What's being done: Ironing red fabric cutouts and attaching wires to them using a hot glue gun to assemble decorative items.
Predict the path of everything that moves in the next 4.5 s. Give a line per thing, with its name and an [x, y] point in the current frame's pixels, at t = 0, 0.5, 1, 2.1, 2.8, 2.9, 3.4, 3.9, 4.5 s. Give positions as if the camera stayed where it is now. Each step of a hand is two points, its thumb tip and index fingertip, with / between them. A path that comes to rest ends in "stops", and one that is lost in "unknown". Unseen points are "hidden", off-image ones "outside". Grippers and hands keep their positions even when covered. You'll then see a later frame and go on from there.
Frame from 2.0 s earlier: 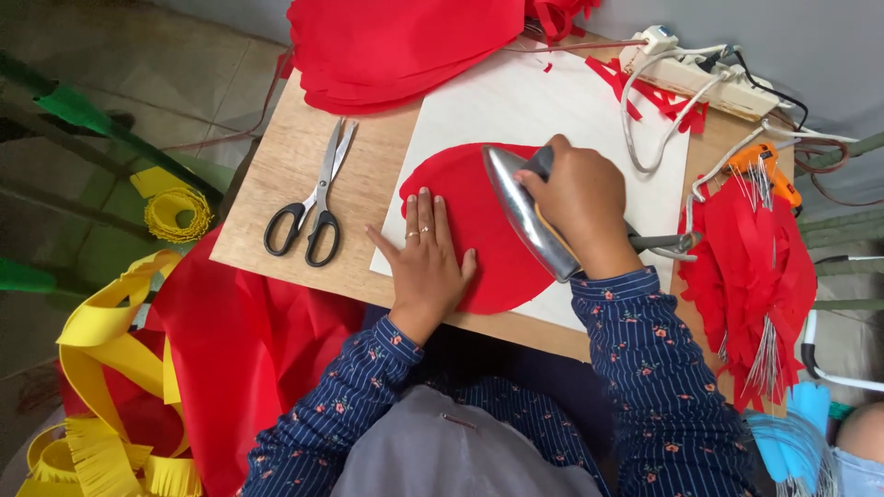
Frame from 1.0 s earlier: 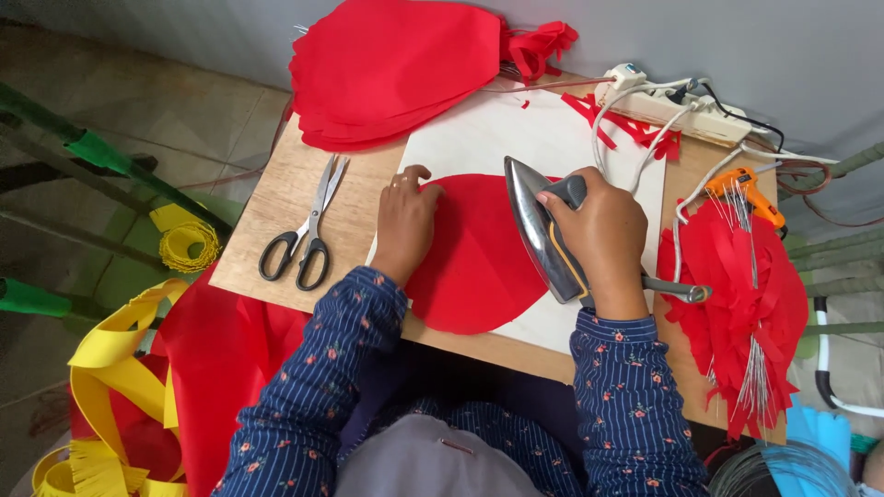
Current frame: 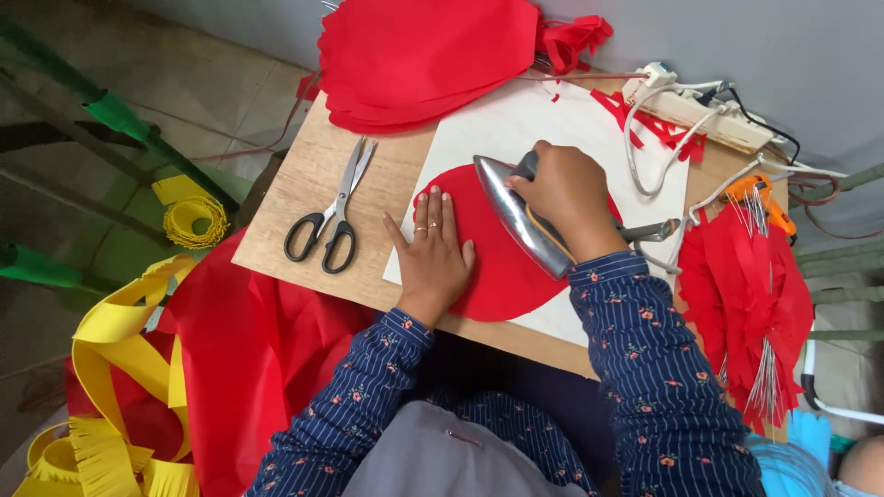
gray and silver clothes iron: [525, 214] [504, 224] [570, 211] [525, 224] [560, 232] [561, 232] [522, 238] [524, 217] [598, 214]
red fabric petal cutout: [490, 251] [486, 251] [499, 238] [485, 235] [501, 234] [502, 234] [484, 246] [486, 238] [504, 235]
left hand: [468, 242]/[446, 199] [466, 247]/[447, 199] [463, 249]/[445, 197] [471, 260]/[442, 206] [470, 259]/[451, 207] [470, 259]/[450, 209] [485, 287]/[437, 215] stops
right hand: [515, 182]/[538, 160] [491, 191]/[514, 173] [566, 173]/[599, 164] [514, 195]/[550, 169] [553, 205]/[591, 157] [563, 202]/[593, 162] [523, 208]/[538, 176] [520, 191]/[545, 160] [602, 172]/[627, 156]

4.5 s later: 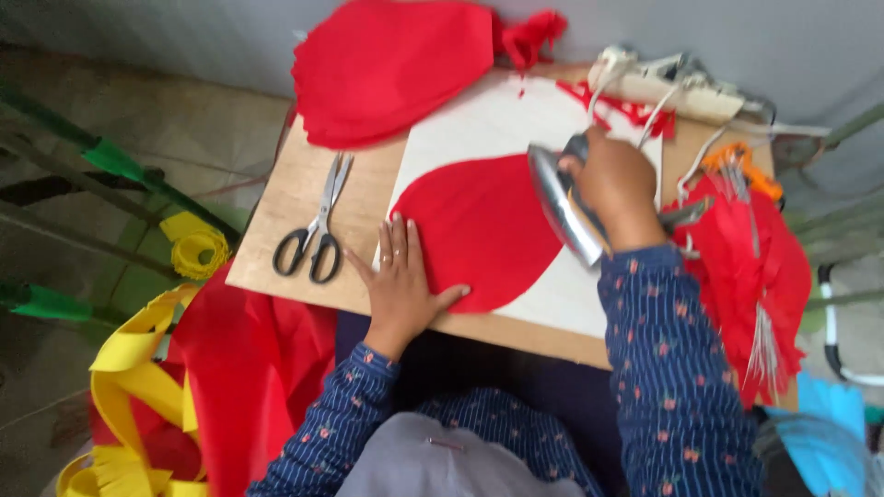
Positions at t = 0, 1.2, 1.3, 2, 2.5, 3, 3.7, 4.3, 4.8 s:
gray and silver clothes iron: [569, 202] [550, 188] [514, 202] [530, 184] [569, 173] [607, 200] [688, 251] [671, 260] [671, 256]
red fabric petal cutout: [479, 232] [475, 226] [465, 234] [476, 228] [480, 221] [488, 226] [495, 230] [455, 181] [412, 104]
left hand: [467, 290]/[411, 223] [443, 286]/[398, 231] [448, 285]/[401, 233] [464, 292]/[414, 237] [463, 291]/[413, 235] [459, 299]/[413, 239] [480, 311]/[486, 298] [398, 97]/[416, 99] unknown
right hand: [565, 161]/[589, 142] [541, 154]/[567, 129] [508, 172]/[532, 153] [524, 148]/[549, 129] [564, 135]/[593, 115] [601, 169]/[627, 151] [732, 268]/[723, 272] [707, 284]/[704, 285] [705, 285]/[700, 289]

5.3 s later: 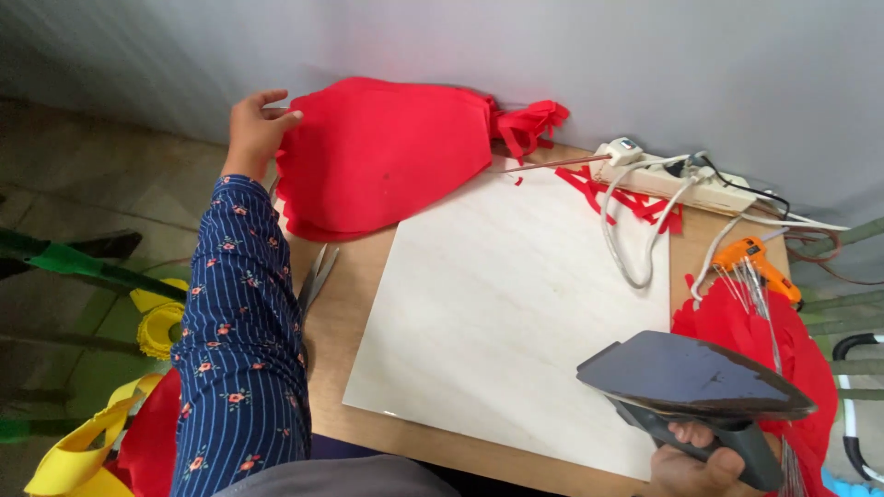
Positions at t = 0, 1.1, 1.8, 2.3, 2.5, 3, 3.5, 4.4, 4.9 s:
gray and silver clothes iron: [693, 393] [690, 388] [675, 388] [653, 380] [580, 325] [529, 265] [530, 270] [522, 282] [522, 282]
white iron power cord with plug: [655, 237] [655, 237] [655, 237] [655, 237] [655, 237] [655, 237] [655, 237] [655, 237] [656, 217]
left hand: [298, 109]/[287, 93] [287, 98]/[263, 64] [466, 391]/[464, 384] [459, 392]/[459, 391] [441, 386]/[434, 395] [435, 386]/[428, 398] [447, 398]/[446, 411] [575, 487]/outside unknown
right hand: [736, 437]/[697, 435] [728, 441]/[717, 434] [680, 405]/[704, 412] [674, 429]/[656, 418] [587, 373]/[589, 371] [521, 334]/[535, 320] [526, 350]/[554, 318] [739, 189]/[721, 196] [690, 166]/[705, 181]

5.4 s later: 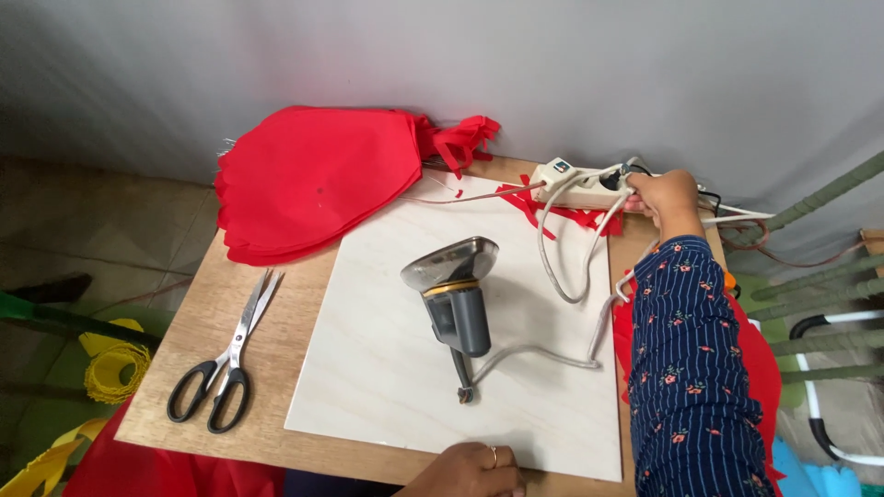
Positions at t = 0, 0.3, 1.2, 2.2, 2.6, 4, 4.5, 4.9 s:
white iron power cord with plug: [604, 228] [605, 231] [575, 222] [552, 174] [554, 175] [541, 174] stops
left hand: [525, 493]/[518, 492] [557, 481]/[568, 495] [660, 188]/[653, 185] [640, 174]/[637, 174] [641, 173]/[639, 175] [639, 166]/[629, 168] [644, 169]/[637, 168] [642, 170]/[637, 171]
right hand: [628, 181]/[629, 193] [627, 185]/[641, 209] [671, 203]/[661, 191] [727, 266]/[721, 259] [710, 266]/[720, 261] [728, 226]/[737, 223] [661, 199]/[656, 158] [671, 194]/[654, 172]

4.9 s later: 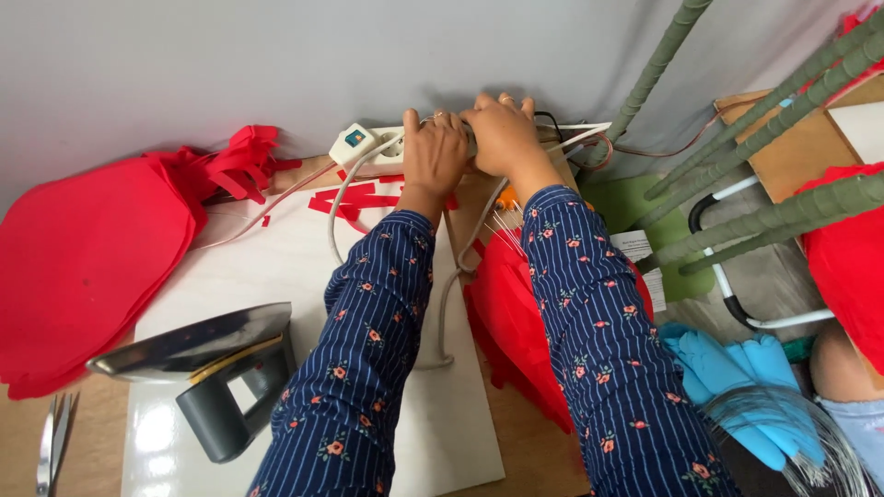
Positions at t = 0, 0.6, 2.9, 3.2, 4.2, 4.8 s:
white iron power cord with plug: [359, 168] [357, 165] [340, 196] [401, 438] [458, 411] outside
right hand: [489, 149]/[468, 129] [471, 147]/[472, 121] [457, 77]/[453, 93] [568, 55]/[577, 3] outside unknown

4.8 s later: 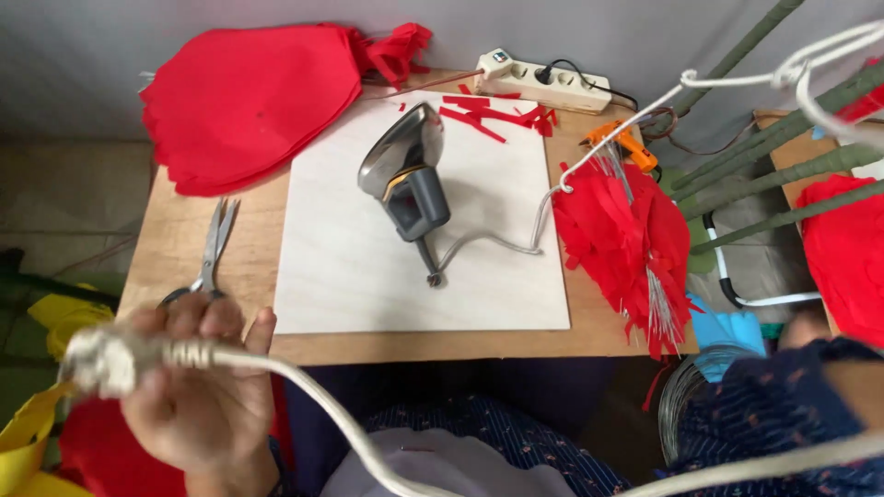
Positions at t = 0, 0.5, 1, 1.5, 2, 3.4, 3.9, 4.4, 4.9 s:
white iron power cord with plug: [318, 393] [520, 394] [528, 365] [546, 408] [587, 445] [415, 323] [437, 307] [429, 288] [371, 258]
left hand: [174, 374]/[162, 323] [469, 397]/[486, 394] [429, 382]/[457, 363] [440, 396]/[458, 391] [510, 445]/[554, 396] [373, 302]/[385, 268] [399, 308]/[395, 261] [451, 395]/[433, 302] [422, 247]/[412, 239]

